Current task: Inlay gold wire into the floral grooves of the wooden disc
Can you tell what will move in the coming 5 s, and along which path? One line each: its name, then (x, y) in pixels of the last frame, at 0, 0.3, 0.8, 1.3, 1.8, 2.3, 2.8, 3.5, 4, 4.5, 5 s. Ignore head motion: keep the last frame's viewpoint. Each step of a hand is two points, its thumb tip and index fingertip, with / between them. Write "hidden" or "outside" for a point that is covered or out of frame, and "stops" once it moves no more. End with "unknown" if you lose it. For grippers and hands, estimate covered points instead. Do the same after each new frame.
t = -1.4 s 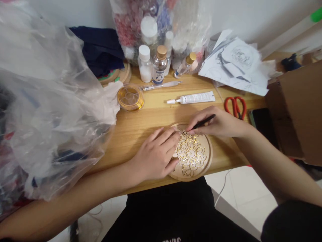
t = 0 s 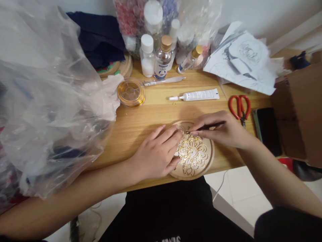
black tweezers: (207, 127) (208, 128) (208, 128) (210, 131) (226, 133) (202, 150) (215, 173) (211, 151) (220, 152) (238, 194) (248, 211)
thin gold wire strand: hidden hidden hidden hidden hidden hidden hidden hidden hidden (205, 180) (209, 185)
left hand: (181, 157)/(181, 138) (181, 157)/(182, 138) (181, 157)/(182, 138) (186, 163)/(182, 138) (184, 163)/(185, 136) (186, 166)/(183, 129) (176, 176)/(171, 148) (162, 160)/(161, 155) (168, 146)/(163, 154) (185, 174)/(182, 182) (197, 188)/(192, 197)
right hand: (192, 136)/(191, 134) (194, 137)/(191, 136) (192, 135)/(191, 134) (191, 135)/(193, 136) (209, 128)/(200, 133) (193, 148)/(192, 147) (208, 173)/(212, 157) (199, 153)/(201, 137) (205, 152)/(210, 139) (217, 182)/(214, 175) (217, 191)/(215, 188)

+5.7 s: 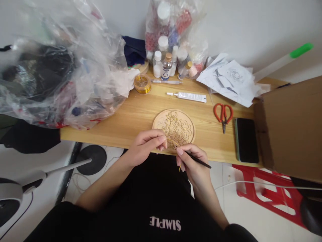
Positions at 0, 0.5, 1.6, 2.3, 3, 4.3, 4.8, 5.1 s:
black tweezers: (196, 159) (186, 149) (182, 139) (181, 140) (177, 142) (170, 145) stops
thin gold wire strand: (174, 142) (174, 131) (175, 131) (174, 131) (173, 132) (168, 132) stops
left hand: (166, 136)/(163, 150) (164, 125)/(159, 133) (157, 143)/(169, 114) (159, 136)/(162, 123) (159, 131)/(161, 123) stops
right hand: (177, 148)/(177, 153) (175, 140)/(175, 138) (179, 130)/(178, 130) (178, 131)/(177, 131) (176, 133)/(176, 134) (172, 136)/(170, 136) stops

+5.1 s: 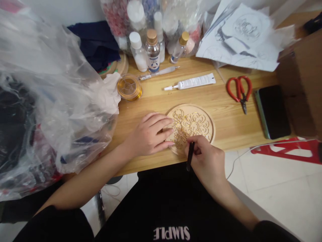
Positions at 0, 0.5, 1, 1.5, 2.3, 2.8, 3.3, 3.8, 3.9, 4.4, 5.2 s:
black tweezers: (191, 153) (190, 154) (216, 138) (196, 142) (192, 147) (197, 147) (194, 148) (192, 150) stops
left hand: (174, 144)/(173, 133) (173, 143)/(172, 132) (173, 142)/(173, 132) (172, 140)/(170, 133) (175, 146)/(168, 137) (175, 145)/(170, 137) (175, 144)/(171, 136) (174, 142)/(172, 133) (173, 142)/(171, 134) (174, 142)/(170, 136) (174, 141)/(173, 133)
right hand: (190, 142)/(187, 142) (188, 144)/(186, 143) (202, 131)/(196, 120) (183, 138)/(174, 129) (181, 144)/(173, 134) (185, 144)/(175, 135) (183, 144)/(175, 134) stops

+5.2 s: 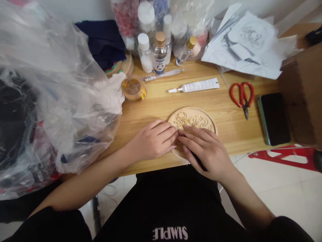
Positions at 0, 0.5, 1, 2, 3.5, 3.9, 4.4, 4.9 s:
black tweezers: (194, 155) (195, 155) (195, 154) (192, 152) (196, 136) (224, 132) (250, 124) (211, 138)
wooden disc with floral pattern: (191, 134) (191, 134) (191, 134) (191, 134) (191, 134) (189, 133) (191, 127) (188, 124)
left hand: (177, 144)/(176, 136) (178, 146)/(175, 139) (177, 145)/(175, 138) (177, 145)/(174, 138) (177, 146)/(173, 139) (176, 154)/(176, 135) (190, 154)/(183, 139) (192, 153)/(182, 136)
right hand: (185, 148)/(177, 139) (186, 148)/(177, 139) (187, 148)/(177, 139) (184, 144)/(176, 136) (184, 131)/(181, 133) (207, 124)/(203, 121) (230, 118)/(229, 113) (196, 135)/(193, 128)

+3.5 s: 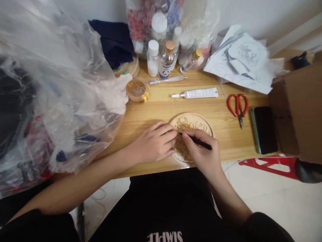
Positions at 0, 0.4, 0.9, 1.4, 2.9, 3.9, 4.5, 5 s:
black tweezers: (197, 141) (223, 139) (246, 133) (211, 143) (195, 144) (194, 142) (191, 139) (205, 140)
wooden disc with floral pattern: (189, 138) (188, 138) (190, 131) stops
left hand: (177, 149)/(173, 143) (175, 158)/(176, 139) (189, 158)/(183, 143) (191, 158)/(182, 140) (189, 157)/(180, 140) (187, 156)/(181, 140) (184, 156)/(182, 141) (185, 157)/(180, 139)
right hand: (185, 135)/(182, 137) (207, 130)/(204, 128) (229, 126)/(228, 122) (197, 140)/(194, 133) (184, 140)/(179, 138) (183, 138)/(178, 137) (180, 135)/(178, 137) (188, 131)/(186, 134)

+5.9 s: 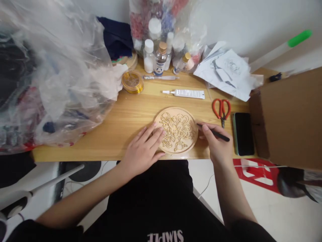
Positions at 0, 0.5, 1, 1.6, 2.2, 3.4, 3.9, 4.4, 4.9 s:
black tweezers: (214, 132) (193, 122) (177, 116) (176, 114) (175, 114) (176, 116) (177, 116) (175, 119) (175, 118)
left hand: (165, 151)/(166, 133) (157, 149)/(164, 133) (159, 148)/(163, 132) (159, 147)/(163, 132) stops
right hand: (202, 125)/(201, 125) (182, 130)/(177, 126) (171, 125)/(166, 126) (172, 122)/(165, 124) (170, 122)/(165, 123) (170, 123)/(165, 126) (170, 124)/(166, 125) (167, 124)/(164, 129) (167, 126)/(164, 128)

